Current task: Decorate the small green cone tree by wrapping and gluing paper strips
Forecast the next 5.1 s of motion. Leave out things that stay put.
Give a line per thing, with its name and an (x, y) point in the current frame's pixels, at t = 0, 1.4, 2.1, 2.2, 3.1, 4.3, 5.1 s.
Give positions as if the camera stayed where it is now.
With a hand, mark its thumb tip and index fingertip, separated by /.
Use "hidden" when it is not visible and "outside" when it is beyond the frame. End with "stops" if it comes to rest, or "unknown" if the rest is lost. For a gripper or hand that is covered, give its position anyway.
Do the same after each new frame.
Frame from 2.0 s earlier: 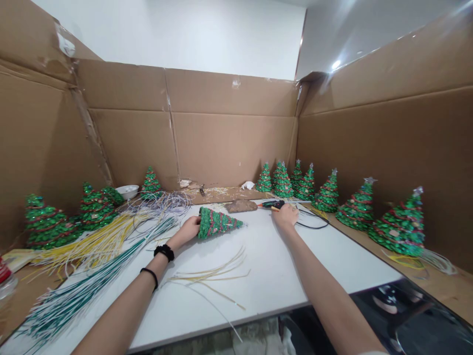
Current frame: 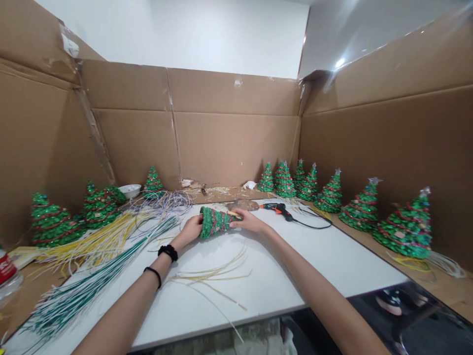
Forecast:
wooden-handled craft tool: (234, 214) (233, 214) (233, 214) (233, 214) (262, 192) (254, 219) (247, 230)
right hand: (229, 226)/(230, 219) (227, 226)/(227, 219) (227, 226)/(227, 219) (227, 226)/(227, 219) (252, 190)/(244, 195) (241, 208)/(242, 227) (232, 221)/(236, 235)

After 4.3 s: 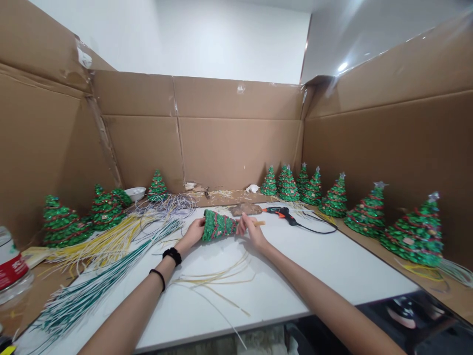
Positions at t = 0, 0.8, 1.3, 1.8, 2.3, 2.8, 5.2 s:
wooden-handled craft tool: (257, 223) (250, 233) (256, 232) (255, 237) (251, 243) (248, 245) (245, 228)
left hand: (215, 227)/(216, 227) (214, 231)/(215, 232) (210, 222)/(215, 228) (216, 217)/(217, 222) (214, 215)/(217, 220) (215, 215)/(219, 220) (208, 206)/(211, 218)
right hand: (244, 211)/(245, 231) (236, 224)/(239, 239) (240, 229)/(240, 236) (238, 232)/(237, 237) (233, 235)/(236, 242) (232, 235)/(233, 241) (234, 222)/(238, 224)

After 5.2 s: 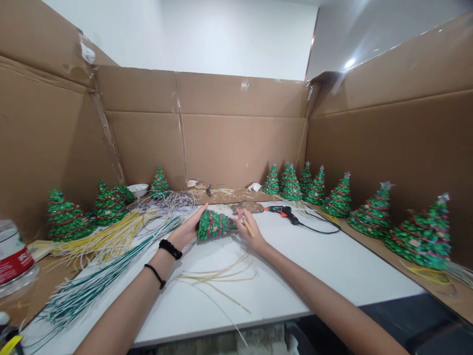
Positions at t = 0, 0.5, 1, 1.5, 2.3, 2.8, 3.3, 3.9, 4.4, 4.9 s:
small green cone tree: (215, 225) (216, 227) (217, 227) (216, 227) (217, 228) (216, 228) (215, 227) (217, 218) stops
wooden-handled craft tool: (247, 226) (245, 232) (245, 235) (245, 232) (253, 242) (249, 250) (244, 250) (247, 231) (240, 234) (225, 264)
left hand: (210, 204)/(212, 215) (214, 208)/(219, 219) (214, 207)/(220, 220) (216, 207)/(221, 221) (215, 208)/(220, 219) (214, 208)/(220, 220) (214, 207)/(223, 219) (214, 208)/(214, 221) (215, 231)/(216, 223) (208, 208)/(206, 209)
right hand: (236, 220)/(240, 222) (230, 229)/(236, 227) (230, 229)/(236, 229) (232, 227)/(237, 227) (240, 234)/(241, 241) (234, 238)/(234, 244) (233, 237)/(231, 243) (240, 220)/(239, 228) (234, 227)/(227, 229) (219, 276)/(218, 273)

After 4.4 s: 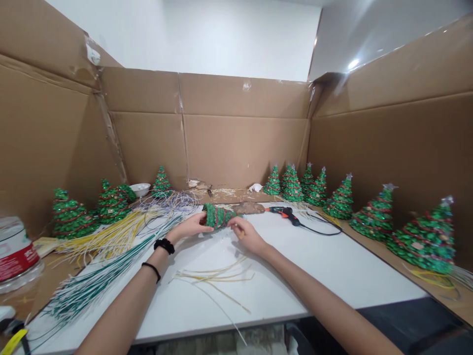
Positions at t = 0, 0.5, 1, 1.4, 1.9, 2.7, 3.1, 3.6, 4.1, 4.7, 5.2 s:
wooden-handled craft tool: (241, 234) (225, 264) (230, 237) (234, 229) (245, 223) (249, 219) (248, 217) (237, 225) (251, 210) (254, 208) (279, 201)
single pale yellow paper strip: hidden (210, 273) (218, 255) (226, 227) (231, 216) (230, 209) (237, 209) (225, 217) (225, 232) (227, 250) (251, 211)
small bunch of pale yellow paper strips: (214, 277) (214, 277) (214, 277) (214, 277) (214, 277) (214, 277) (214, 277) (214, 277) (214, 277) (214, 277) (215, 310)
left hand: (216, 230)/(217, 223) (209, 208)/(207, 209) (204, 210)/(200, 211) (203, 211)/(203, 212) (195, 220)/(194, 227) (204, 210)/(208, 210) (207, 212)/(208, 207) (224, 212)/(230, 217) (228, 210)/(228, 223) (239, 224)/(236, 233) (210, 296)/(234, 250)
right hand: (235, 227)/(228, 229) (220, 275)/(218, 273) (233, 240)/(227, 240) (232, 227)/(229, 229) (243, 225)/(243, 220) (243, 220)/(248, 228) (250, 219)/(244, 215) (230, 222)/(231, 231) (237, 211)/(231, 215) (239, 215)/(240, 219) (263, 197)/(264, 201)

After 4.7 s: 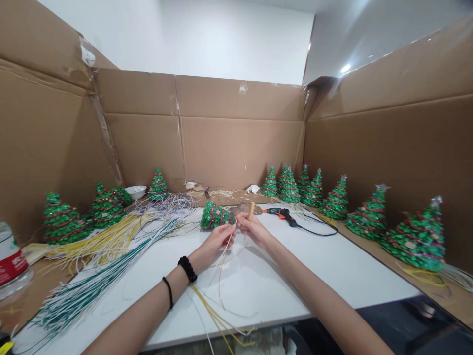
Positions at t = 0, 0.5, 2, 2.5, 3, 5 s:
wooden-handled craft tool: (251, 210) (276, 203) (258, 199) (236, 199) (260, 198) (264, 200)
single pale yellow paper strip: (225, 252) (248, 213) hidden (220, 211) (227, 208) (229, 210)
small bunch of pale yellow paper strips: (215, 314) (212, 315) hidden (211, 247) stops
left hand: (237, 226)/(234, 236) (208, 301)/(232, 253) (236, 218)/(238, 212) (223, 209)/(221, 213) (213, 215)/(210, 222) (209, 217)/(208, 222)
right hand: (236, 218)/(238, 221) (260, 198)/(261, 203) (238, 203)/(240, 202) (222, 201)/(223, 200) (245, 196)/(246, 194) (251, 198)/(248, 193)

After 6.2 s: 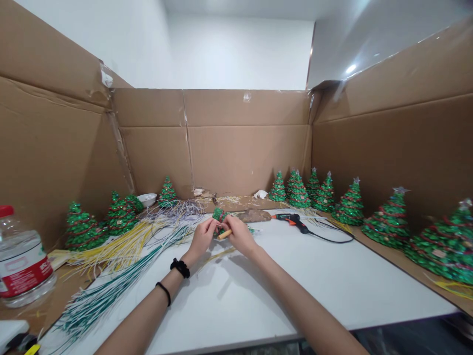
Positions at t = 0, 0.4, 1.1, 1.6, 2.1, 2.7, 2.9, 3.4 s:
wooden-handled craft tool: (225, 234) (225, 235) (224, 231) (226, 232) (228, 226) (233, 224) (231, 227) (228, 232)
left hand: (217, 221)/(219, 229) (218, 224)/(215, 235) (217, 219)/(214, 233) (208, 216)/(212, 226) (215, 222)/(216, 217) (216, 219)/(218, 220) (217, 219)/(218, 223) (216, 219)/(217, 226)

